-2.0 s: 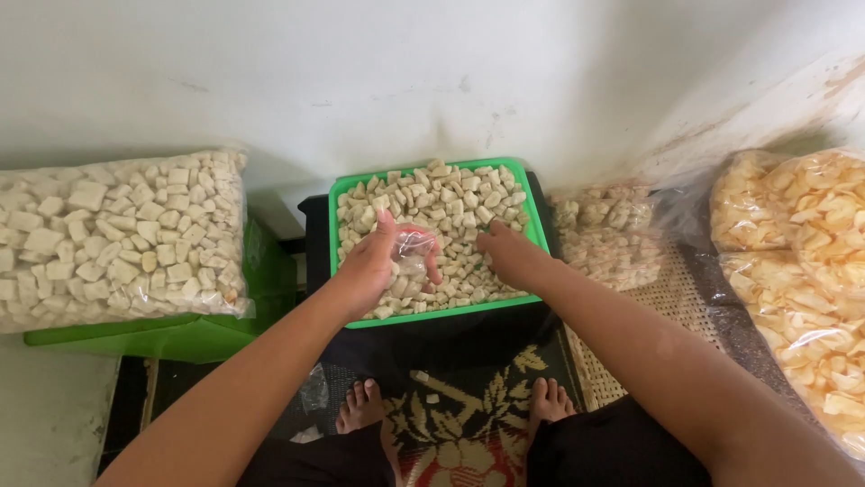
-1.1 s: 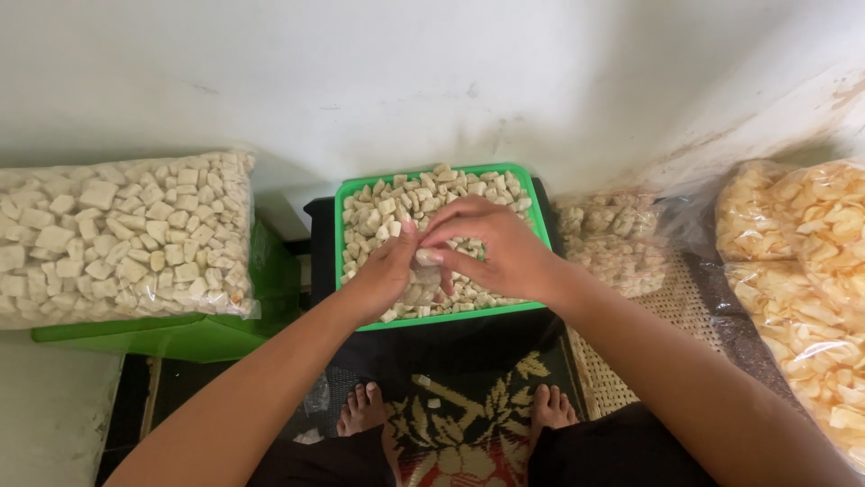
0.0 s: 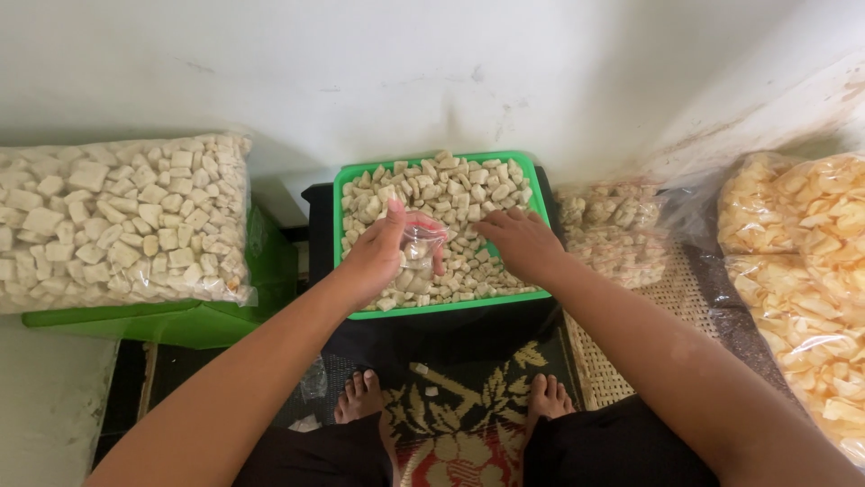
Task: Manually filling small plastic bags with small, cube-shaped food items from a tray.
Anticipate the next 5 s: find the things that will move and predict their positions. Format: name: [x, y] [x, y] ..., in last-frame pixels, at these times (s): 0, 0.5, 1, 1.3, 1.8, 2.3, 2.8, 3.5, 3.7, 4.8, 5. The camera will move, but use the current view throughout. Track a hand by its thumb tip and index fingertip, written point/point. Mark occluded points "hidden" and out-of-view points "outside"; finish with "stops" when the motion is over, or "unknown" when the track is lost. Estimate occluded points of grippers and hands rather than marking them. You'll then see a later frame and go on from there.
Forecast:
small clear plastic bag: [419, 257] [420, 260] [423, 271] [425, 268] [426, 265] [431, 250] [438, 249] [452, 260] [446, 262] [587, 195] [726, 180]
left hand: [397, 196]/[452, 245] [405, 199]/[458, 243] [434, 196]/[448, 233] [408, 211]/[445, 244] [422, 204]/[446, 244] [423, 218]/[442, 223] [428, 220]/[424, 229] [445, 240]/[438, 236] [436, 239]/[436, 238] [569, 191]/[564, 190] [595, 196]/[588, 180]
right hand: [509, 246]/[477, 229] [479, 222]/[471, 215] [432, 257]/[435, 249] [431, 261]/[434, 249] [438, 239]/[436, 235] [451, 230]/[450, 223] [460, 220]/[460, 222] [462, 227]/[463, 231] [456, 232]/[455, 233] [558, 221]/[596, 189] [681, 191]/[733, 165]

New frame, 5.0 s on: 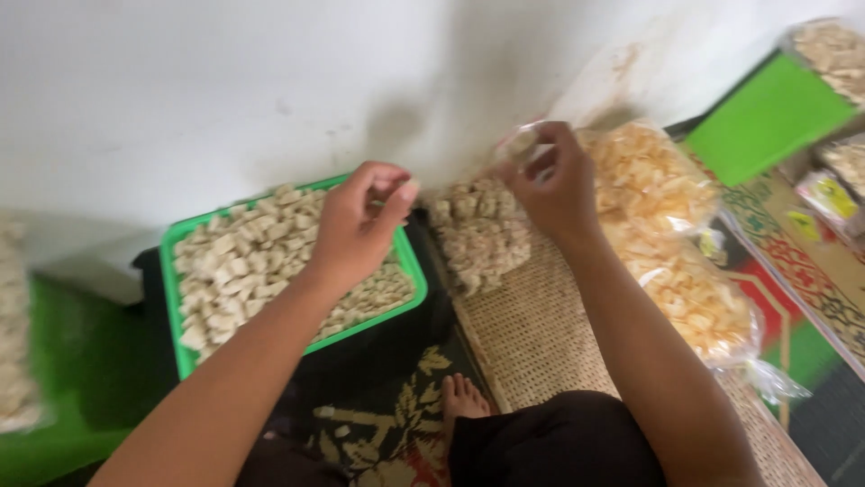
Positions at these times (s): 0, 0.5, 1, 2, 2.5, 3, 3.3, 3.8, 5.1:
small clear plastic bag: [524, 152] [526, 274] [521, 270] hidden hidden hidden hidden hidden hidden
left hand: [411, 191]/[406, 178] [352, 232]/[354, 227] [328, 229]/[326, 225] [237, 454]/outside outside outside outside outside outside
right hand: [494, 169]/[527, 138] [518, 278]/[536, 274] [517, 269]/[529, 264] unknown

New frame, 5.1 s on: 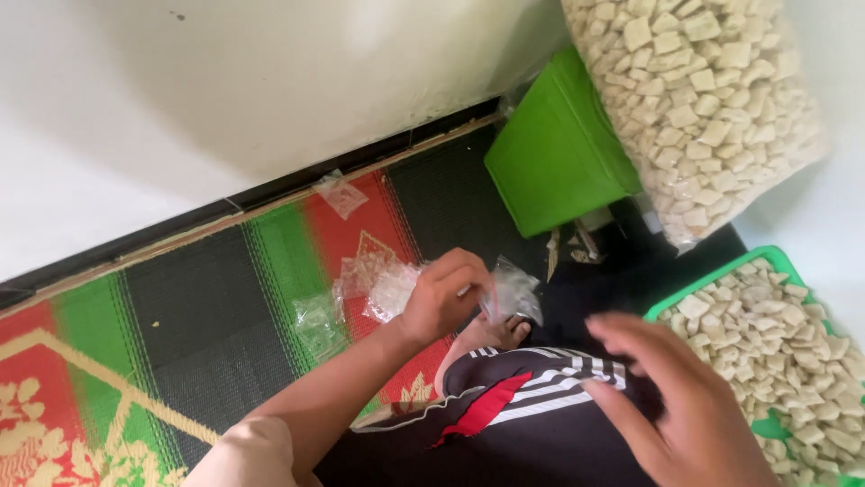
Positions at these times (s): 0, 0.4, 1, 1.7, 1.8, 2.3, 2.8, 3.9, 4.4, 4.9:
small clear plastic bag: [511, 291] [524, 320] [435, 279] outside outside outside outside [786, 418] [784, 419] [783, 441]
pale food cubes: hidden hidden hidden hidden hidden hidden hidden [758, 443] [801, 472] [852, 477]
left hand: [480, 287]/[484, 288] [511, 326]/[499, 324] [409, 249]/[425, 245] outside outside outside outside [779, 458]/[785, 421] [776, 463]/[782, 424] [766, 471]/[778, 434]
right hand: [585, 401]/[587, 339] [544, 353]/[546, 357] [560, 328]/[558, 279] outside outside outside outside [759, 461]/[760, 434] [781, 456]/[789, 440] [836, 472]/[864, 460]

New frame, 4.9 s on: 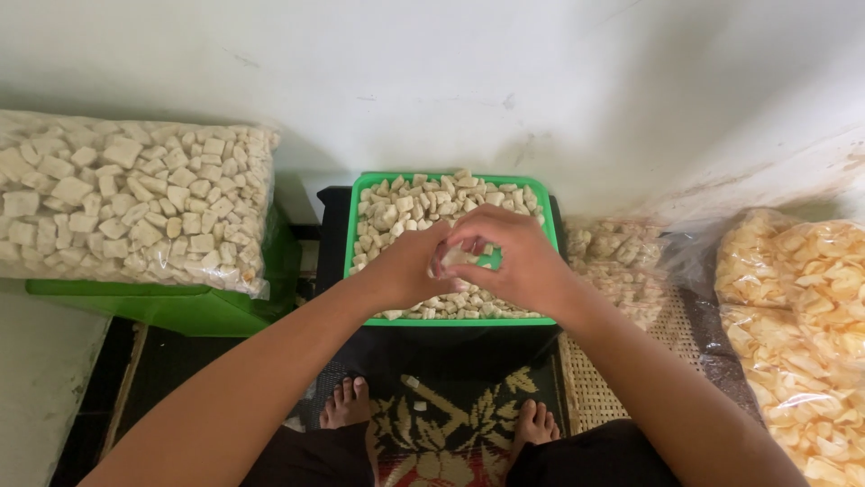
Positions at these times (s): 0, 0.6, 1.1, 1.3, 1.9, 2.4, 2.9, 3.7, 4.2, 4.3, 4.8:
pale food cubes: hidden hidden hidden [490, 253] [465, 255] hidden hidden hidden hidden hidden hidden
left hand: [458, 291]/[445, 259] [466, 288]/[449, 256] [459, 289]/[441, 256] [459, 288]/[442, 258] [483, 289]/[459, 255] [481, 290]/[458, 255] [477, 290]/[456, 253] [485, 273]/[471, 237] [464, 282]/[458, 250] [467, 277]/[460, 249] [464, 259]/[451, 252]
right hand: [452, 266]/[450, 242] [512, 219]/[485, 211] [510, 249]/[499, 226] [498, 259]/[493, 244] [463, 257]/[453, 249] [524, 224]/[509, 219] [514, 254]/[510, 242] [460, 258]/[451, 255] [473, 248]/[464, 252] [473, 246]/[463, 250] [464, 269]/[452, 240]

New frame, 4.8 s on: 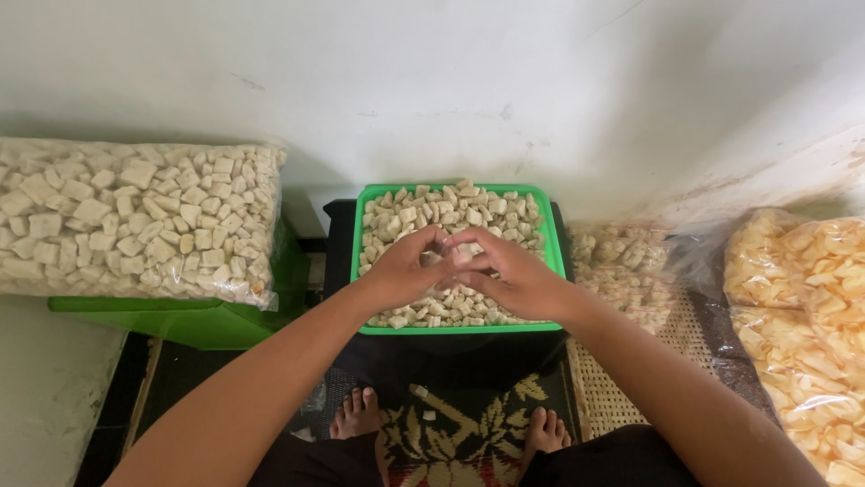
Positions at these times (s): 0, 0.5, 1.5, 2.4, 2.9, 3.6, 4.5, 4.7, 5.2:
small clear plastic bag: [453, 261] [449, 246] [454, 267] [448, 284] [445, 278] [443, 259] [455, 280] stops
left hand: [463, 267]/[450, 260] [464, 283]/[445, 255] [477, 295]/[455, 272] [453, 244]/[457, 271] [436, 216]/[467, 264] [426, 205]/[464, 263] [462, 231]/[475, 274] [468, 237]/[480, 267] [468, 234]/[482, 268]
right hand: [462, 276]/[450, 248] [523, 211]/[511, 199] [468, 262]/[472, 243] [470, 271]/[467, 265] [473, 273]/[471, 264] [542, 274]/[526, 261] [482, 269]/[474, 266] [480, 263]/[474, 267] [482, 263]/[480, 275]

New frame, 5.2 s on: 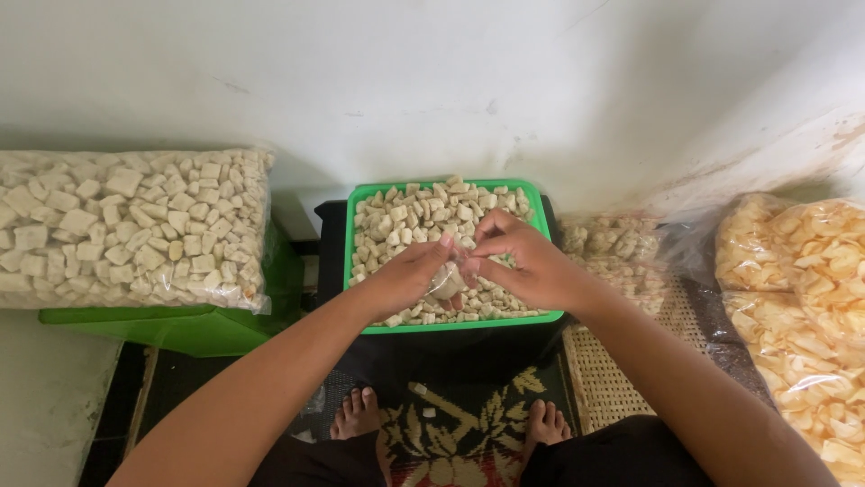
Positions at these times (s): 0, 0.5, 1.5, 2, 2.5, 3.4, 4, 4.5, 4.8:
pale food cube: hidden hidden hidden hidden hidden [491, 229] [451, 257] hidden hidden
left hand: [456, 230]/[473, 262] [448, 227]/[468, 245] [451, 235]/[471, 247] [454, 229]/[467, 261] [456, 222]/[472, 251] [442, 221]/[473, 253] [454, 226]/[473, 247] [451, 239]/[463, 250] [455, 243]/[463, 254]
right hand: [472, 258]/[471, 271] [521, 275]/[518, 260] [467, 249]/[463, 244] [463, 265]/[454, 256] [506, 253]/[497, 247] [485, 233]/[491, 215] [451, 256]/[450, 250] [451, 268]/[449, 262] [454, 262]/[449, 259]

